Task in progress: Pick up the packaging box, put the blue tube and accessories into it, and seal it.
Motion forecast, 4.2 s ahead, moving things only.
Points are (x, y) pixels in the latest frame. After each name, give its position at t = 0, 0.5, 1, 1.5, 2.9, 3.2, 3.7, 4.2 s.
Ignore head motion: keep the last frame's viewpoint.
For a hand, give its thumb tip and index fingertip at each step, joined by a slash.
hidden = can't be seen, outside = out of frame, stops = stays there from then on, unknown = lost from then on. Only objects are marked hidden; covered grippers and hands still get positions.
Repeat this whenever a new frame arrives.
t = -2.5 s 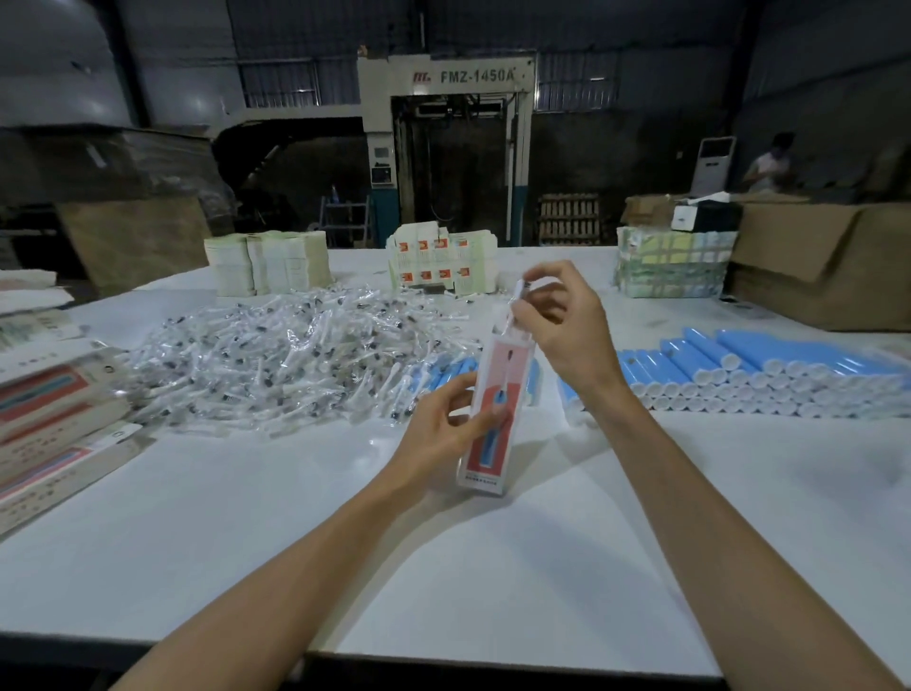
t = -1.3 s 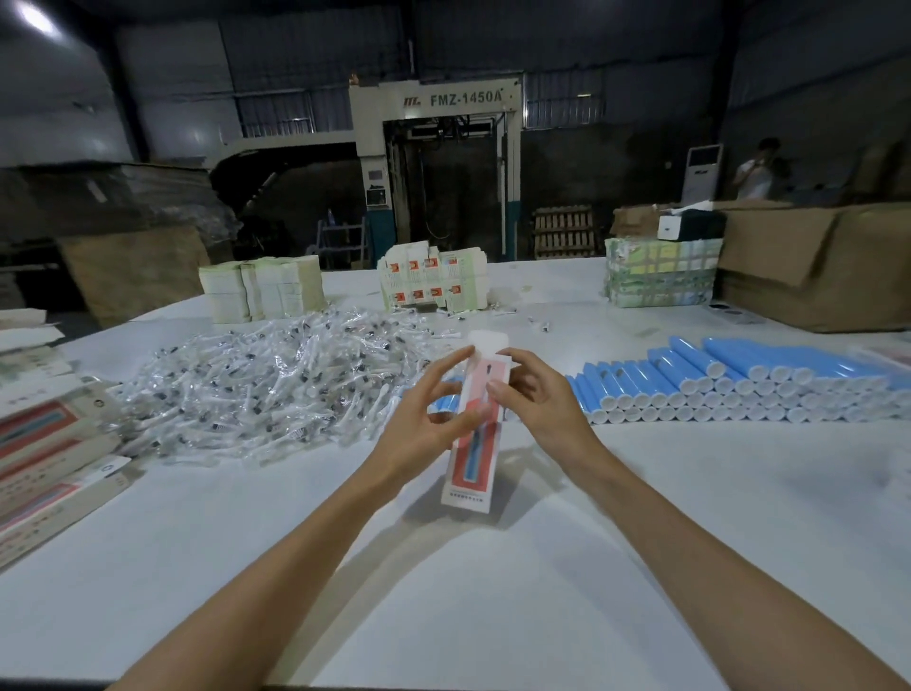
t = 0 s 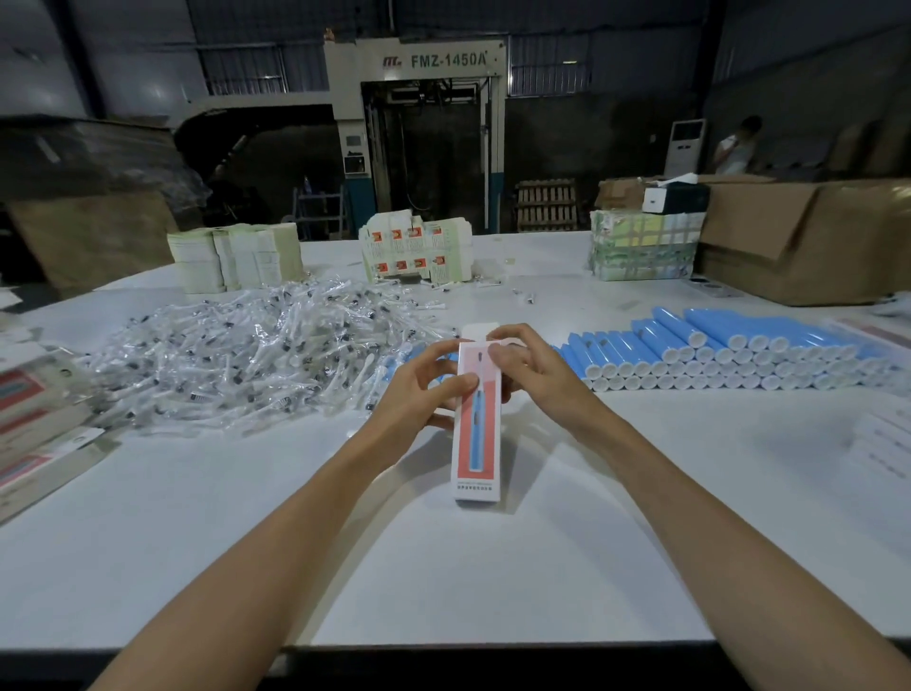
pink and white toothbrush box: (478, 420) (484, 436) (489, 424) (488, 426) (492, 430) (493, 419) (514, 385) (779, 449)
left hand: (475, 371)/(470, 345) (488, 378)/(478, 348) (494, 369)/(476, 335) (496, 374)/(478, 330) (488, 376)/(479, 351) (479, 369)/(462, 349) (493, 379)/(480, 361) (495, 404)/(498, 378)
right hand: (492, 346)/(488, 343) (519, 343)/(496, 337) (508, 328)/(495, 333) (512, 333)/(502, 337) (500, 354)/(488, 351) (496, 349)/(498, 336) (523, 420)/(530, 357) (783, 460)/(791, 426)

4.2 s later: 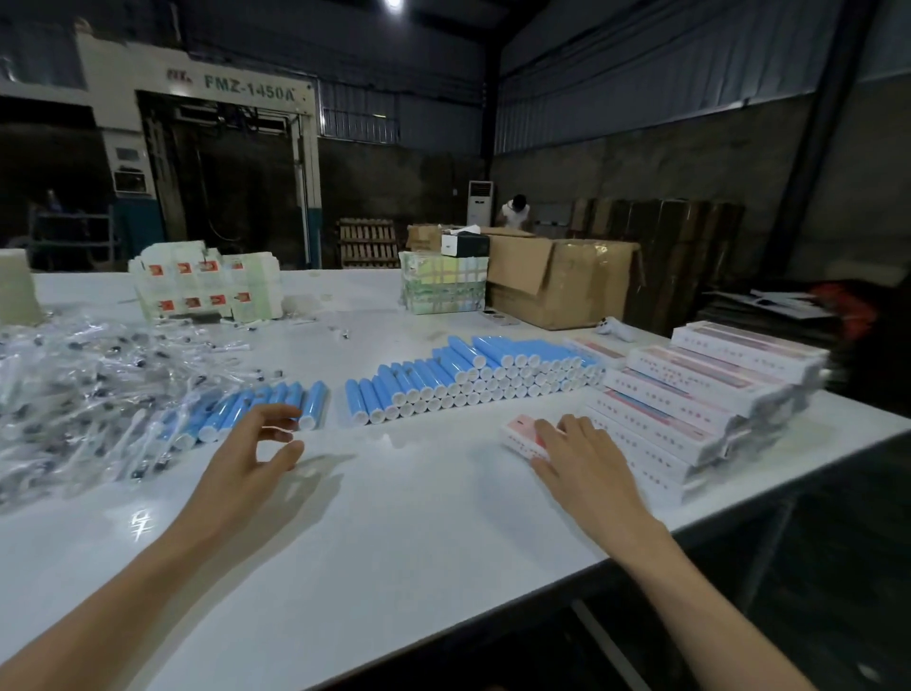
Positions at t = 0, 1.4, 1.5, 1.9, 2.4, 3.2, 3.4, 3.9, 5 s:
pink and white toothbrush box: (532, 443) (564, 445) stops
pink and white toothbrush box: outside outside outside outside outside (126, 440) (130, 446) (102, 451) (62, 473)
blue tube: (313, 403) (313, 403) (313, 403) (313, 403) (313, 403) (313, 403) (312, 399) (327, 397) (267, 331)
left hand: (297, 446)/(298, 418) (236, 462)/(249, 454) (164, 469)/(174, 457) outside outside (180, 382)/(231, 386) (195, 401)/(227, 406) (234, 408)/(244, 412) (249, 401)/(261, 395)
right hand: (535, 451)/(539, 424) (303, 425)/(312, 446) (299, 429)/(309, 452) (287, 433)/(297, 455) (287, 439)/(294, 460) (298, 423)/(303, 393) (298, 426)/(306, 424) (329, 428)/(330, 419) (249, 346)/(255, 311)

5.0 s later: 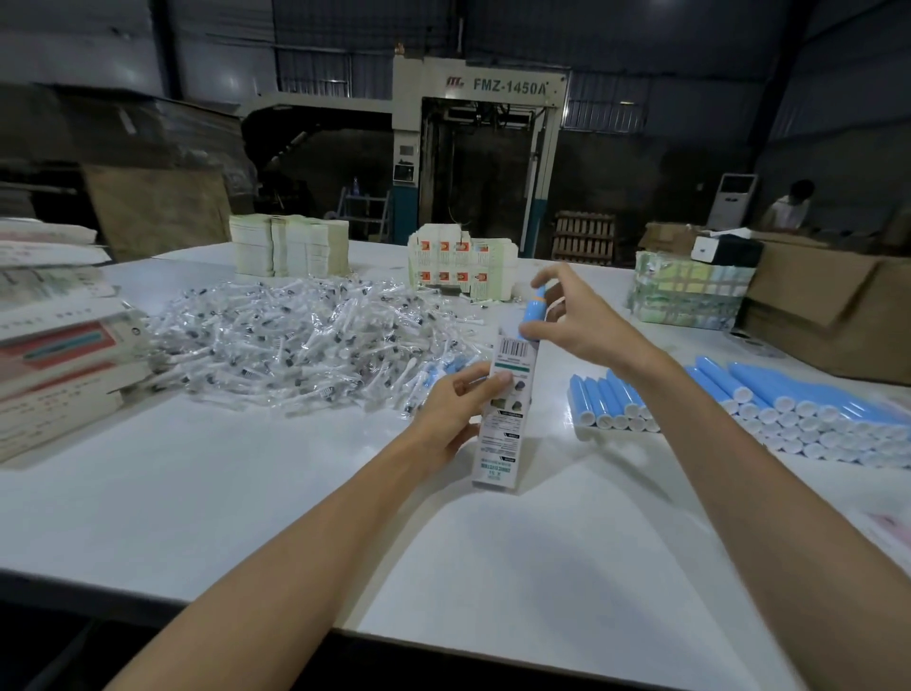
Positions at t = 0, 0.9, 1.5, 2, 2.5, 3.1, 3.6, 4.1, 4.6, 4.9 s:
pink and white toothbrush box: (505, 412) (490, 440) (509, 412) (519, 410) (521, 412) (540, 416) (537, 438) (536, 452) stops
wrapped white brush head: hidden (389, 385) (581, 289) (524, 314) hidden hidden hidden hidden hidden hidden
left hand: (511, 374)/(516, 371) (476, 397)/(498, 395) (513, 377)/(518, 378) (525, 377)/(498, 334) (524, 379)/(499, 324) (532, 377)/(509, 323) (534, 397)/(525, 361) (541, 407)/(542, 368) (551, 407)/(533, 368) (548, 410)/(530, 370)
right hand: (520, 324)/(530, 293) (411, 383)/(406, 389) (585, 280)/(595, 258) (521, 322)/(526, 305) (522, 327)/(517, 331) (532, 369)/(543, 341) (547, 363)/(544, 366) (560, 372)/(553, 372) (561, 356)/(558, 363) (552, 369)/(549, 375)

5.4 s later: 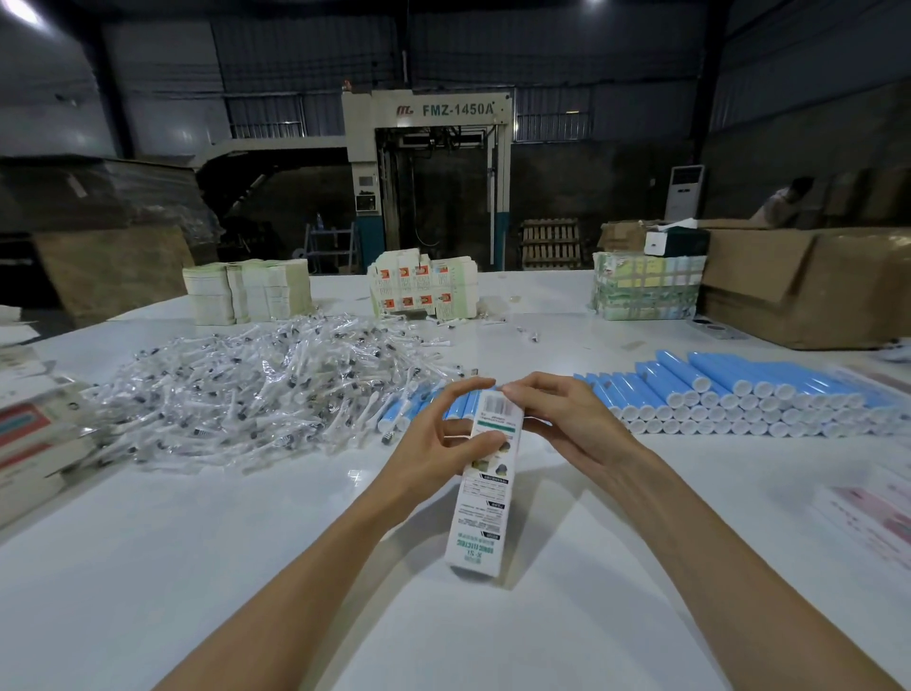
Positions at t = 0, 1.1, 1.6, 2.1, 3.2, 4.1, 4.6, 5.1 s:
pink and white toothbrush box: (485, 482) (491, 461) (539, 452) (837, 532) hidden hidden hidden hidden
pink and white toothbrush box: hidden hidden hidden hidden outside outside outside (359, 387)
left hand: (499, 431)/(486, 379) (481, 418)/(453, 392) (507, 435)/(495, 422) (503, 462)/(518, 448) (332, 461)/(341, 451) outside (36, 398)/(24, 372) (359, 375)/(357, 373)
right hand: (505, 388)/(499, 397) (485, 403)/(492, 374) (544, 471)/(554, 417) (819, 539)/(831, 519) (502, 438)/(495, 448) (494, 443)/(481, 448) stops

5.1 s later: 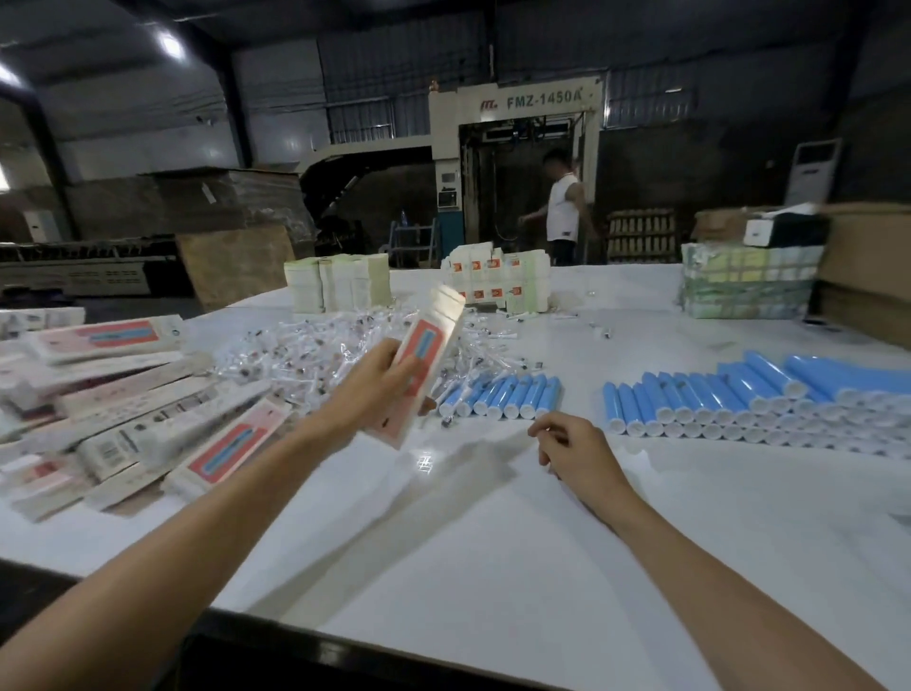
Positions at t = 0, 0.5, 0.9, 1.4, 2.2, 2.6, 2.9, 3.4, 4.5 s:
pink and white toothbrush box: (416, 368) (462, 402) (463, 399) (457, 409) (480, 427) (476, 430) (473, 425) (474, 450) (480, 439)
blue tube: (548, 396) (546, 396) (561, 402) (577, 419) (563, 285) (530, 317) (507, 334) hidden hidden
wrapped white brush head: hidden hidden hidden hidden hidden hidden hidden (416, 368) (498, 325)
left hand: (419, 359)/(419, 357) (472, 397)/(477, 394) (477, 396)/(479, 393) (479, 379)/(501, 395) (510, 399)/(521, 398) (512, 398)/(518, 393) (503, 392)/(511, 388) (496, 407)/(505, 418) (504, 405)/(509, 408)
right hand: (547, 435)/(532, 439) (550, 404)/(549, 386) (572, 417)/(574, 423) (599, 436)/(596, 425) (569, 267)/(589, 258) (519, 314)/(542, 263) (497, 344)/(510, 318) (427, 357)/(420, 354) (497, 318)/(500, 302)

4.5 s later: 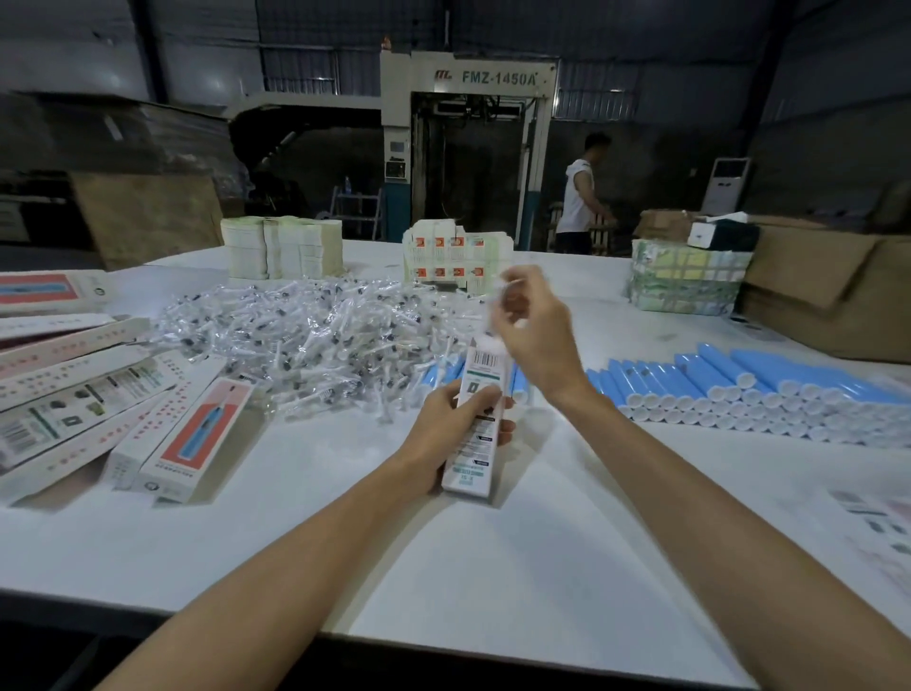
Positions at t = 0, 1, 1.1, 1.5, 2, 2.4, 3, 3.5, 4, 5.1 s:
pink and white toothbrush box: (478, 422) (498, 425) (496, 422) (497, 421) (525, 430) (529, 453) (524, 432) (522, 417) (523, 421) (510, 423)
left hand: (496, 387)/(497, 390) (528, 393)/(491, 337) (521, 389)/(477, 329) (520, 387)/(490, 329) (547, 394)/(534, 365) (557, 413)/(542, 381) (556, 392)/(548, 373) (557, 385)/(537, 331) (560, 387)/(531, 321) (545, 381)/(523, 335)
right hand: (496, 298)/(501, 281) (516, 343)/(511, 350) (518, 343)/(513, 339) (520, 372)/(522, 340) (548, 380)/(537, 369) (561, 370)/(551, 365) (583, 341)/(564, 350) (569, 344)/(564, 340) (574, 351)/(557, 346) (548, 368)/(547, 349)

